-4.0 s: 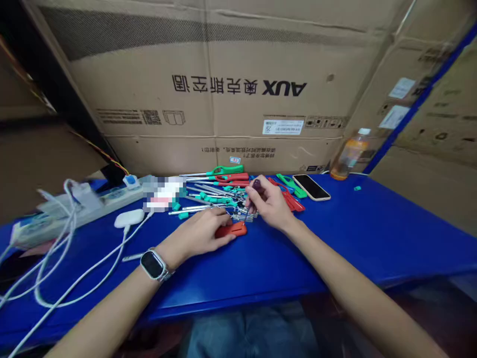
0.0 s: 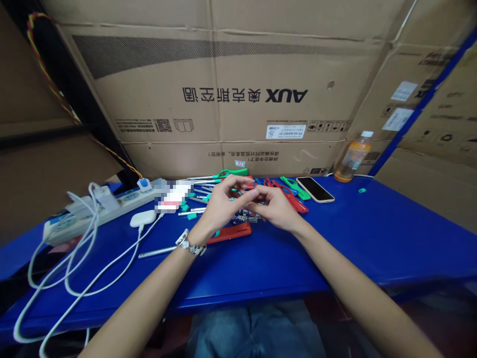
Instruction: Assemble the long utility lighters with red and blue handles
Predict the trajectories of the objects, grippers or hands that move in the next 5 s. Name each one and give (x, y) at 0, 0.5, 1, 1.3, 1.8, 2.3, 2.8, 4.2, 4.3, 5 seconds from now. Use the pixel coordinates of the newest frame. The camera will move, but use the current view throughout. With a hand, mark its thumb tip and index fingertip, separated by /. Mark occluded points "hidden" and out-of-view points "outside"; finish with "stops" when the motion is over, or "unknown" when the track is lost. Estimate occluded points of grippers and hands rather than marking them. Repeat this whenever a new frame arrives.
long red utility lighter: (230, 233) (230, 233) (230, 233) (237, 231) (238, 231) (238, 230) (238, 231) (238, 214) (240, 197) (229, 177)
small screwdriver: hidden hidden (249, 197) (250, 204) (250, 206) (247, 207) (249, 208) (270, 223) stops
left hand: (257, 192)/(255, 186) (253, 190)/(256, 188) (244, 188)/(246, 185) (249, 233)/(249, 227) (252, 232)/(252, 229) (252, 233)/(252, 229) (253, 234)/(253, 231) (235, 219)/(235, 211) (235, 201)/(237, 192) (215, 184)/(217, 177)
right hand: (242, 204)/(246, 203) (245, 202)/(246, 205) (247, 198)/(249, 200) (241, 199)/(256, 196) (245, 192)/(258, 193) (243, 191)/(250, 196) (247, 193)/(246, 197) (241, 223)/(236, 213) (242, 205)/(237, 197) (236, 181)/(234, 174)

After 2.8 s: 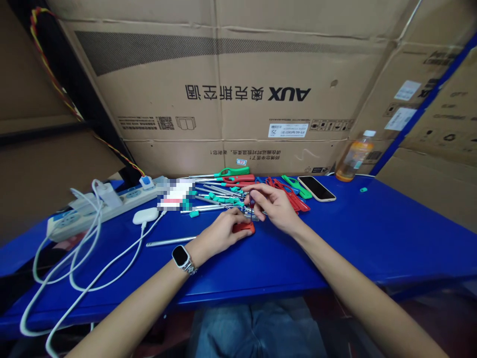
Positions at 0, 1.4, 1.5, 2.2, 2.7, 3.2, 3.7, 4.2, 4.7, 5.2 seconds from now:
long red utility lighter: (240, 229) (240, 212) (242, 195) (230, 175) (239, 176) (237, 176) (244, 175) stops
small screwdriver: (252, 206) (271, 222) stops
red lighter handle half-shell: hidden hidden hidden hidden hidden hidden (283, 198) (280, 192) (247, 204) (230, 224)
red lighter handle half-shell: hidden hidden hidden hidden hidden hidden (278, 191) (278, 188) (246, 198) (230, 219)
left hand: (255, 232)/(255, 229) (237, 217)/(237, 209) (237, 199)/(239, 191) (216, 183)/(219, 176) (224, 179)/(227, 182) (223, 180)/(227, 182) (273, 190)/(265, 196) (269, 192)/(262, 200) (234, 179)/(228, 190) (229, 234)/(229, 214)
right hand: (250, 191)/(248, 196) (243, 221)/(238, 211) (244, 203)/(239, 195) (238, 180)/(236, 173) (250, 180)/(251, 180) (249, 175)/(247, 177) (281, 191)/(286, 187) (278, 196)/(281, 188) (247, 214)/(242, 198) (232, 232)/(227, 217)

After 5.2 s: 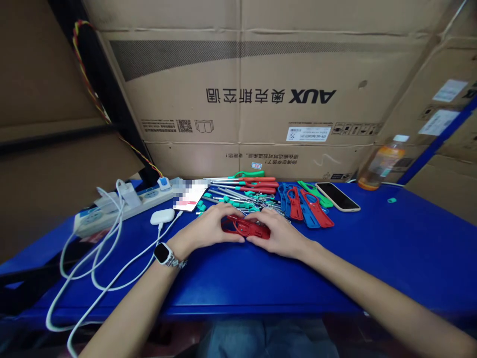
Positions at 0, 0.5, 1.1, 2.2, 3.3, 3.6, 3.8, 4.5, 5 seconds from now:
red lighter handle half-shell: (245, 230) (245, 220) (251, 242) stops
red lighter handle half-shell: (247, 225) (258, 214) (249, 195) hidden (258, 198) stops
left hand: (245, 240)/(245, 220) (236, 229)/(232, 218) (238, 223)/(236, 221) (245, 206)/(247, 204) (245, 202)/(245, 208) (246, 204)/(250, 202) (247, 206)/(256, 197) (245, 199)/(244, 196) (245, 208)/(243, 209)
right hand: (248, 238)/(243, 222) (265, 223)/(259, 202) (256, 200)/(256, 193) (250, 208)/(247, 205) (250, 207)/(246, 210) (250, 205)/(246, 206) (253, 206)/(248, 201) (254, 212)/(253, 215) (266, 209)/(263, 201)

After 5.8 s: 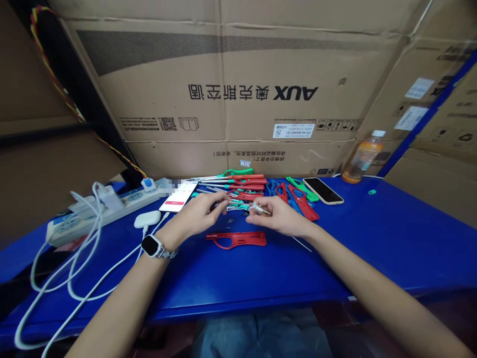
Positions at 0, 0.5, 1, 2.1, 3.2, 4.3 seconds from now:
metal lighter tube with fuel tank assembly: (239, 207) (237, 207) (236, 211) (237, 233) stops
left hand: (229, 202)/(228, 211) (227, 198)/(225, 207) (228, 205)/(221, 219) (233, 243)/(237, 240) (233, 241)/(238, 248) (238, 247)/(240, 249)
right hand: (245, 220)/(254, 219) (249, 213)/(250, 209) (246, 220)/(244, 218) (241, 241)/(241, 241) (249, 238)/(243, 243) (248, 225)/(247, 226)

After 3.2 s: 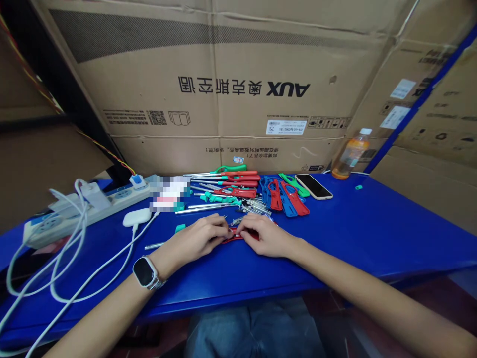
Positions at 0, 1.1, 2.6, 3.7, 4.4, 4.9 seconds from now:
left hand: (226, 236)/(231, 244) (232, 242)/(234, 244) (226, 232)/(232, 222) (218, 227)/(222, 231) stops
right hand: (242, 233)/(237, 238) (242, 221)/(240, 222) (243, 231)/(242, 231) (236, 226)/(232, 230) stops

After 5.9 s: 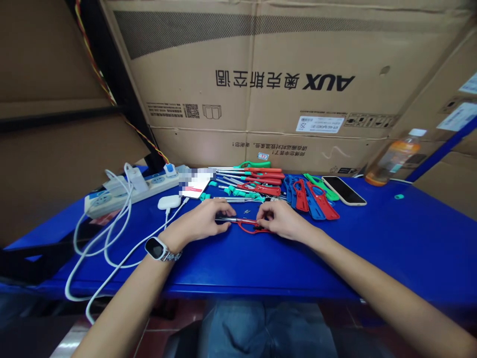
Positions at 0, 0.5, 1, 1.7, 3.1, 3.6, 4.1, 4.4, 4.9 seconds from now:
metal lighter tube with fuel tank assembly: (238, 220) (237, 219) (234, 215) (235, 217) (238, 218) (238, 219) (244, 221) (243, 221) (250, 222)
left hand: (231, 223)/(236, 219) (235, 218)/(237, 220) (234, 215)/(238, 217) (235, 217)/(241, 217) (236, 218)/(240, 220) (236, 218)/(241, 224) (243, 220)/(238, 226) (243, 221)/(240, 226) (250, 219)/(253, 221)
right hand: (261, 222)/(259, 225) (254, 220)/(253, 220) (238, 218)/(237, 220) (239, 219)/(241, 221) (248, 219)/(243, 221) (244, 219)/(245, 223) (253, 213)/(248, 216) (256, 221)/(254, 223) (259, 221)/(256, 223)

